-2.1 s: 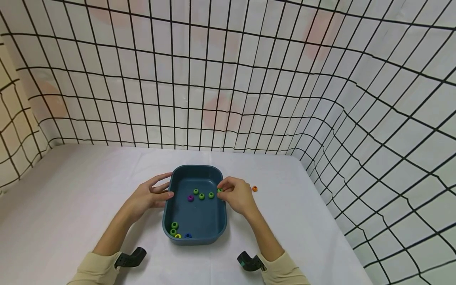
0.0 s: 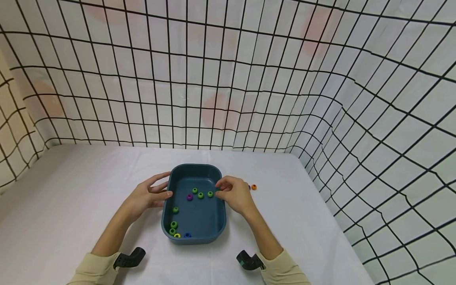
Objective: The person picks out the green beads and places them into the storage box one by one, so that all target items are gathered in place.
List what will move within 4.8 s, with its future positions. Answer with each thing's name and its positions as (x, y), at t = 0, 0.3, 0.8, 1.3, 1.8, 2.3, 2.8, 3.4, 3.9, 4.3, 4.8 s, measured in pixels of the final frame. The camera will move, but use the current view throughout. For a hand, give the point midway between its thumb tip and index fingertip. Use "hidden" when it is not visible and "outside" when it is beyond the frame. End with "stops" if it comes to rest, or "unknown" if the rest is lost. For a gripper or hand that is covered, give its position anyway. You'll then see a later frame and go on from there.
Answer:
right hand: (219, 190) (220, 189) (230, 182) (241, 179) (254, 178) (257, 182) stops

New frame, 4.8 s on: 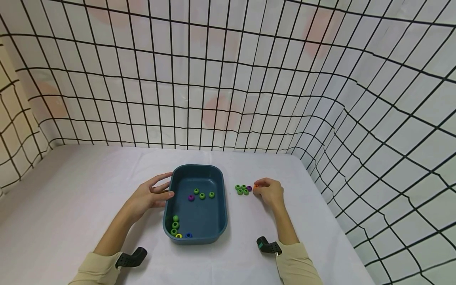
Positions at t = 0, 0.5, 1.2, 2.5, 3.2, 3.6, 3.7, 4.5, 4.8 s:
orange bead: (256, 187) (251, 183) (233, 182) (220, 187) (202, 205) (187, 219) stops
right hand: (257, 186) (252, 182) (236, 183) (221, 189) (221, 189) (220, 189) (220, 189) (223, 182) (233, 176)

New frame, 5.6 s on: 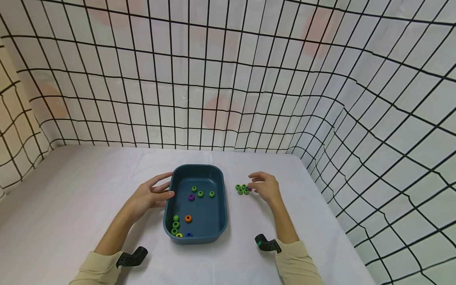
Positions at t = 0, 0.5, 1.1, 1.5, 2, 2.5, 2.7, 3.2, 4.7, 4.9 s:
purple bead: (249, 188) (249, 188) (250, 187) (250, 188) (251, 189) (252, 189) (252, 189) (249, 183) (219, 188) (218, 188)
right hand: (252, 180) (253, 185) (253, 188) (253, 188) (253, 190) (254, 190) (254, 190) (250, 184) (221, 188) (220, 190)

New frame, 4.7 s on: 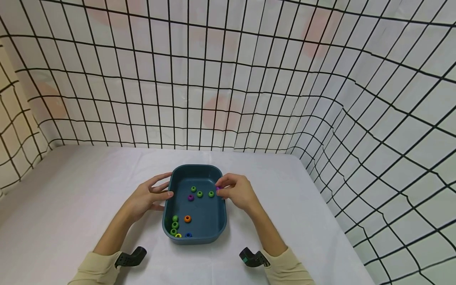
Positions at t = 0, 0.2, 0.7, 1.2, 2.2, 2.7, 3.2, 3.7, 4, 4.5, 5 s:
purple bead: (218, 188) (217, 188) (217, 189) (217, 190) (214, 207) stops
right hand: (220, 188) (219, 190) (219, 190) (219, 190) (218, 191) (219, 191) (220, 188) (234, 180) (242, 180) (248, 188) (248, 191)

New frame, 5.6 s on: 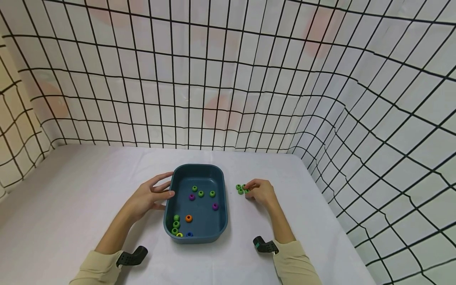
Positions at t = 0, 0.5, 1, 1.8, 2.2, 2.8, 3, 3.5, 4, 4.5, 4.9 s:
green bead: (247, 192) (247, 190) (241, 184) (229, 183) (222, 188) (220, 190) (220, 190) (220, 191) (211, 198) stops
right hand: (249, 192) (250, 191) (243, 185) (231, 183) (224, 187) stops

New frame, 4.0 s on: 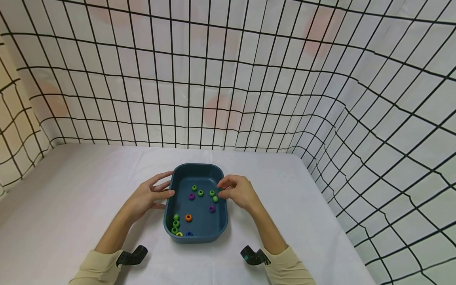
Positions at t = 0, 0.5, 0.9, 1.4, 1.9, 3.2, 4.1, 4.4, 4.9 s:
right hand: (222, 190) (222, 190) (222, 189) (230, 182) (239, 180) (244, 191) (244, 193) (244, 193) (240, 188)

